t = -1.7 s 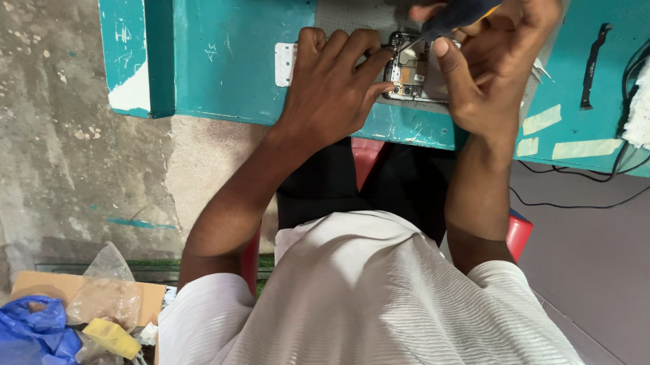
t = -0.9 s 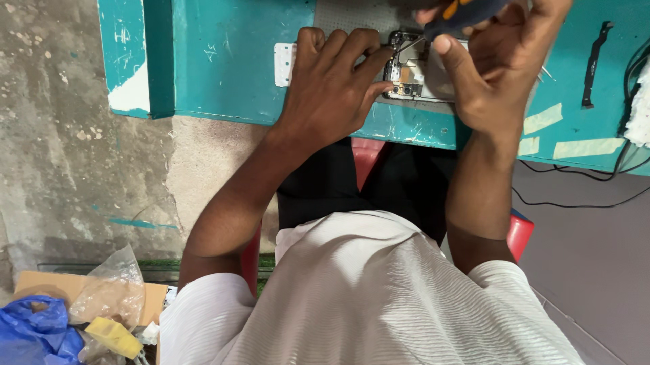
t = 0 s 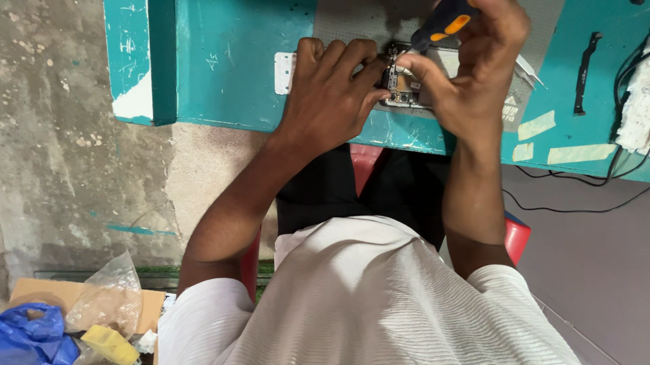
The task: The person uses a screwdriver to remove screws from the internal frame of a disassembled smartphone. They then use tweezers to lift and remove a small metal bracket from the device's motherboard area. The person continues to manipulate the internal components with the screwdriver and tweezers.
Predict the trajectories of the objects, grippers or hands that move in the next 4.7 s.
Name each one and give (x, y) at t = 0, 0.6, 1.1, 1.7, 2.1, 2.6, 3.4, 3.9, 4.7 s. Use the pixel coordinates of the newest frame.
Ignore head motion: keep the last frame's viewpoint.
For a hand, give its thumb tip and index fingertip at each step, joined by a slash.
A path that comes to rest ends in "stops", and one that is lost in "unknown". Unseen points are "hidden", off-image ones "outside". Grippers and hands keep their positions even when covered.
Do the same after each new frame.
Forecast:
black and orange screwdriver: (441, 24) (450, 25) (457, 16) (453, 21) (451, 23) (448, 29) (485, 8) (467, 10) (446, 20)
left hand: (389, 95)/(383, 60) (390, 96)/(384, 59) (390, 95)/(384, 59) (392, 97)/(383, 61) (391, 97)/(383, 61) (391, 97)/(383, 61) (395, 102)/(382, 42) (401, 107)/(383, 37) (404, 109)/(383, 43)
right hand: (406, 59)/outside (411, 58)/outside (440, 36)/outside (427, 40)/outside (425, 41)/outside (424, 47)/outside (436, 35)/outside (422, 38)/outside (413, 44)/outside

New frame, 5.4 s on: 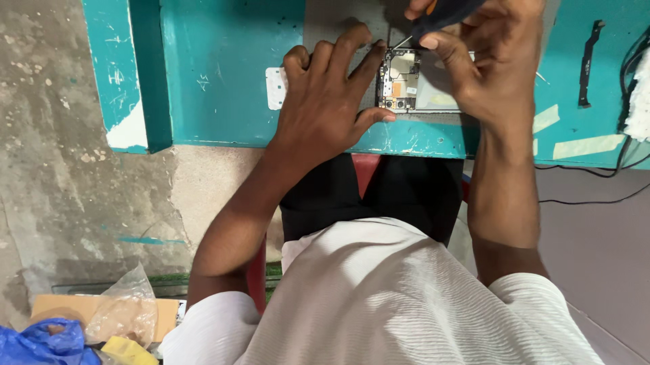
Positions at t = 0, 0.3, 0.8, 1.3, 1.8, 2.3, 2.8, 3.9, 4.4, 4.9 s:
black and orange screwdriver: (441, 16) (430, 19) (426, 20) (433, 18) (428, 17) (437, 21) (431, 21) (445, 20) (435, 17) (434, 19)
right hand: (420, 36)/outside (411, 44)/outside (401, 56)/outside (415, 43)/outside (416, 47)/outside (419, 45)/outside (404, 52)/outside (415, 50)/outside (407, 44)/outside (404, 52)/outside

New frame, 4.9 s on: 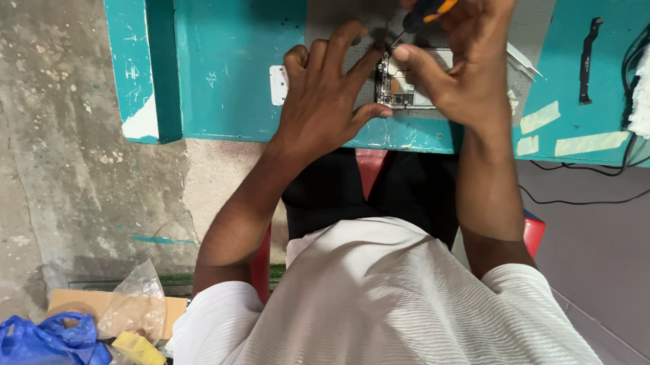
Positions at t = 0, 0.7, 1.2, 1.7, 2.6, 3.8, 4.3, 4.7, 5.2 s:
black and orange screwdriver: (427, 12) (423, 21) (416, 18) (418, 20) (426, 19) (433, 20) (439, 35) stops
disassembled smartphone: (421, 83) (421, 83) (421, 83) (421, 83) (421, 83) (421, 83) (434, 88) (416, 61) (390, 67)
left hand: (393, 117)/(376, 50) (391, 126)/(377, 46) (392, 122)/(375, 50) (395, 117)/(374, 49) (394, 119)/(376, 48) (387, 113)/(369, 48) (368, 80)/(360, 44) (297, 49)/(304, 27) (292, 42)/(296, 22)
right hand: (400, 46)/outside (413, 42)/outside (410, 41)/outside (411, 39)/outside (417, 36)/outside (435, 41)/(452, 12) (420, 133)/(443, 33) (421, 86)/(430, 29) (386, 56)/(374, 55)

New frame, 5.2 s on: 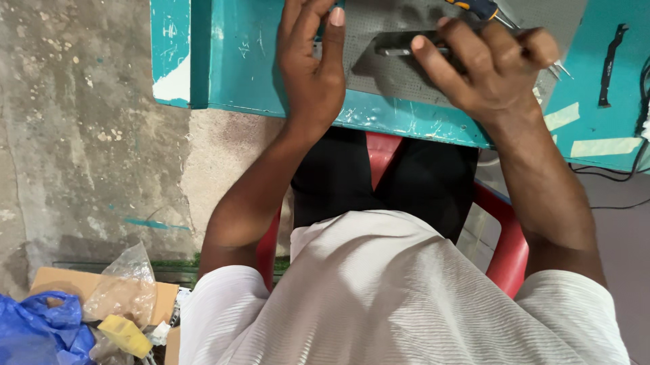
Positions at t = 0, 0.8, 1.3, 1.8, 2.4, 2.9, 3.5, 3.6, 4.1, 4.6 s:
disassembled smartphone: (437, 44) (440, 34) (445, 34) (471, 20) (474, 68) (471, 63) (472, 65) (473, 65) (476, 67) (480, 70)
left hand: (339, 14)/outside (352, 17)/outside (355, 17)/(364, 2) (365, 22)/(370, 12) (374, 70)/(372, 61) (360, 45)/(354, 44) (361, 43)/(357, 38) (363, 42)/(357, 35) (376, 37)/(366, 36) (385, 25)/(375, 25)
right hand: (426, 39)/(418, 34) (418, 26)/(412, 14) (424, 25)/(413, 11) (464, 47)/outside (450, 103)/(518, 18) (446, 104)/(515, 22) (447, 106)/(509, 21) stops

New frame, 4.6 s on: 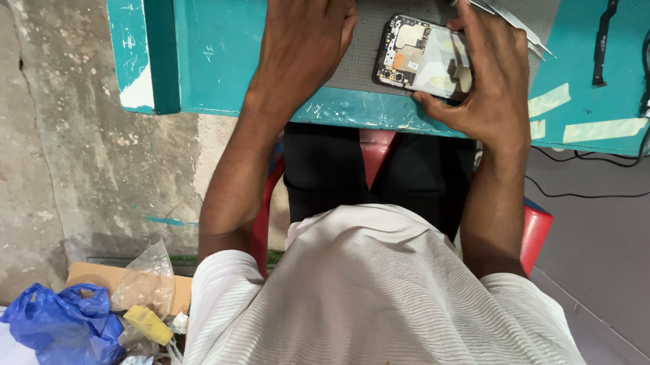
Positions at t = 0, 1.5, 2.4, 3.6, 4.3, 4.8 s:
left hand: (347, 19)/(338, 21) (367, 23)/(369, 8) (345, 21)/(342, 20) (374, 109)/(388, 21) (382, 109)/(382, 23) (382, 110)/(380, 24)
right hand: (422, 103)/(463, 9) (422, 103)/(466, 10) (423, 100)/(469, 9) (416, 100)/(466, 11) (517, 24)/(524, 27) (585, 65)/(613, 62)

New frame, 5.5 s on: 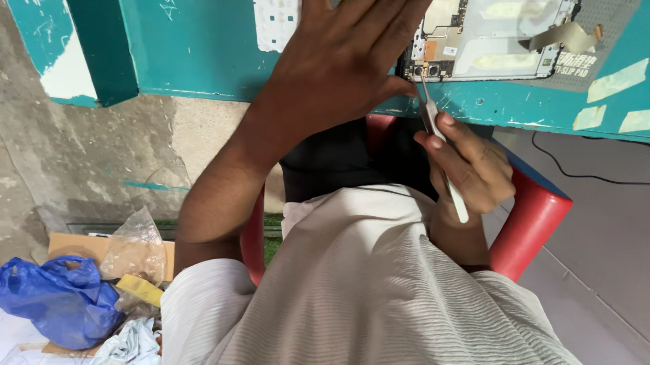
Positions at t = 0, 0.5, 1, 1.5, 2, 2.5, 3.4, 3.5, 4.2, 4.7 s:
silver tweezers: (443, 152) (432, 143) (431, 135) (426, 133) (452, 142) (459, 146) (461, 133) (450, 136) (427, 131) (436, 133)
left hand: (398, 98)/outside (400, 95)/outside (401, 94)/outside (406, 93)/outside (407, 97)/outside (403, 96)/outside (401, 93)/outside (403, 93)/outside (408, 91)/outside (407, 78)/outside
right hand: (416, 132)/(434, 137) (411, 127)/(424, 133) (411, 124)/(421, 133) (407, 124)/(415, 134) (431, 120)/(442, 128) (433, 114)/(445, 121) (432, 117)/(446, 122) (427, 119)/(438, 125) (410, 118)/(416, 130) (416, 121)/(426, 129)

